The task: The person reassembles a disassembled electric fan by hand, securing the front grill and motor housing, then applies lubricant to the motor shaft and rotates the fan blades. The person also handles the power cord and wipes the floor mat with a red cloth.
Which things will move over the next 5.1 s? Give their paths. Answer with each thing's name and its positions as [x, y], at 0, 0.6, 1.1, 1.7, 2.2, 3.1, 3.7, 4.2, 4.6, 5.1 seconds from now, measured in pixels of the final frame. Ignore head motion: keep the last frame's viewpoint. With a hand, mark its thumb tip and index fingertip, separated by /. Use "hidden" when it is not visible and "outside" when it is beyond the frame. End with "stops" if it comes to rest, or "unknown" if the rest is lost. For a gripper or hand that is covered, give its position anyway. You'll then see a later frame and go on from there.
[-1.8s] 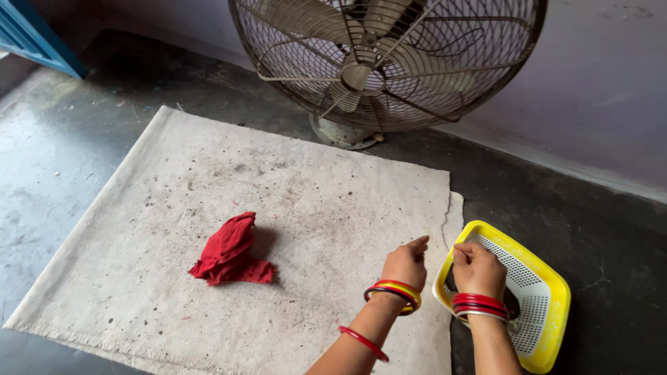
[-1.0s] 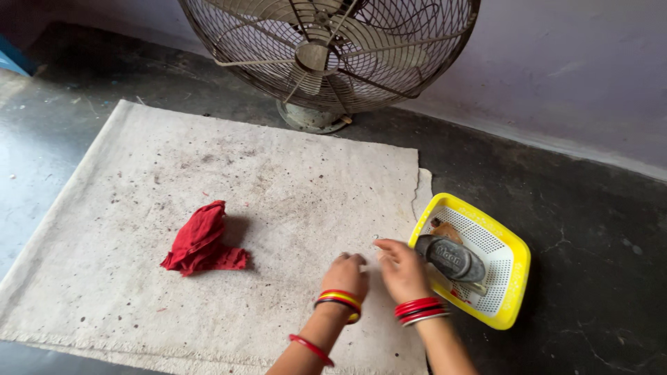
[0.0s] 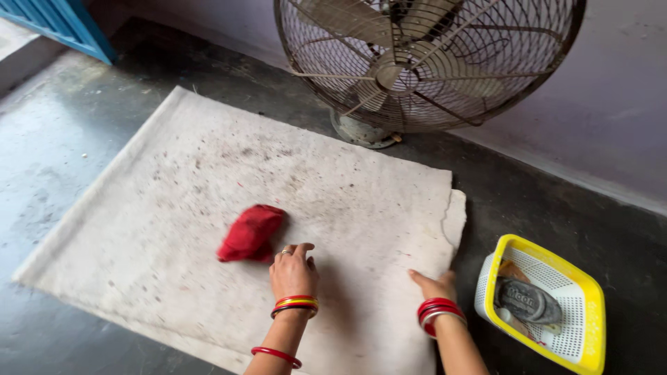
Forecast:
red cloth: [251, 233] [251, 233] [251, 233] [144, 180] [190, 215] [146, 191] [227, 189] [262, 193] [234, 184] [234, 184]
off-white floor mat: [271, 224] [180, 206] [167, 204] [157, 204] [131, 196] [88, 183] stops
left hand: [308, 260]/[309, 246] [244, 242]/[249, 237] [200, 239]/[191, 214] [151, 203]/[157, 203] [247, 225]/[251, 218] [226, 192]/[223, 176] [198, 193]/[201, 183] [245, 193]/[254, 169] [316, 129]/[311, 90] [360, 67]/[336, 54]
right hand: [410, 269]/[448, 267] [278, 233]/[292, 220] [322, 222]/[318, 212] [330, 231]/[326, 217] [315, 222]/[313, 217] [264, 181]/[260, 178] [290, 176]/[283, 171] [275, 170]/[266, 160] [365, 100]/[381, 81] [438, 67]/[388, 64]

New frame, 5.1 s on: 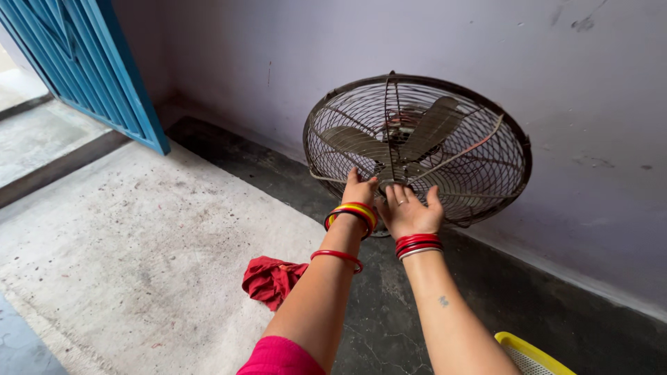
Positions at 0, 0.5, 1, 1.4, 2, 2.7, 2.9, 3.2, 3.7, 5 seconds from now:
metal electric fan with wire grill: [415, 151] [415, 151] [415, 151] [415, 151] [415, 151] [415, 151] [415, 151] [415, 151] [415, 151] [416, 213]
left hand: [376, 176]/[356, 164] [380, 204]/[363, 173] [378, 268]/[362, 227] [349, 274]/[337, 249] [309, 253]/[310, 245] [312, 254]/[311, 250] [310, 252]/[306, 253] [301, 255]/[291, 238] [411, 203]/[383, 151] [492, 156]/[487, 145]
right hand: [437, 185]/[398, 177] [463, 194]/[408, 186] [473, 254]/[413, 237] [462, 271]/[412, 254] [343, 263]/[336, 260] [352, 265]/[342, 264] [350, 268]/[342, 267] [344, 273]/[337, 267] [426, 209]/[468, 152] [530, 189]/[546, 163]

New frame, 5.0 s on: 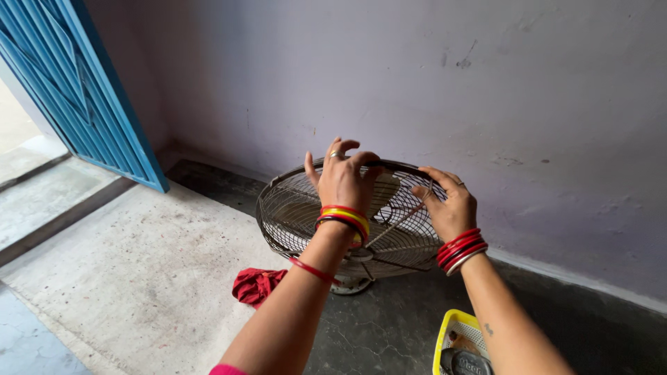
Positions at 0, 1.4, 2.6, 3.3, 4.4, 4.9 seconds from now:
left hand: [379, 167]/[376, 160] [389, 189]/[371, 150] [388, 195]/[358, 145] [389, 215]/[357, 174] [375, 277]/[364, 233] [367, 295]/[351, 250]
right hand: [411, 187]/[423, 168] [405, 195]/[425, 165] [386, 211]/[429, 171] [390, 218]/[438, 186] [382, 274]/[399, 229] [370, 285]/[386, 243]

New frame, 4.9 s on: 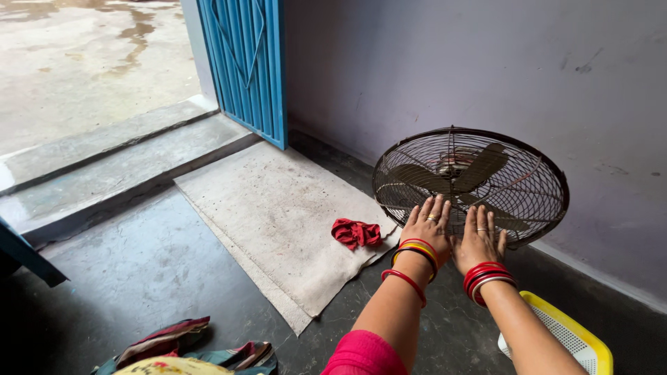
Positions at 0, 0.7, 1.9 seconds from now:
left hand: [455, 236]/[447, 200] [434, 258]/[430, 226] [435, 253]/[429, 218]
right hand: [454, 236]/[475, 206] [444, 260]/[450, 231] [437, 258]/[453, 227]

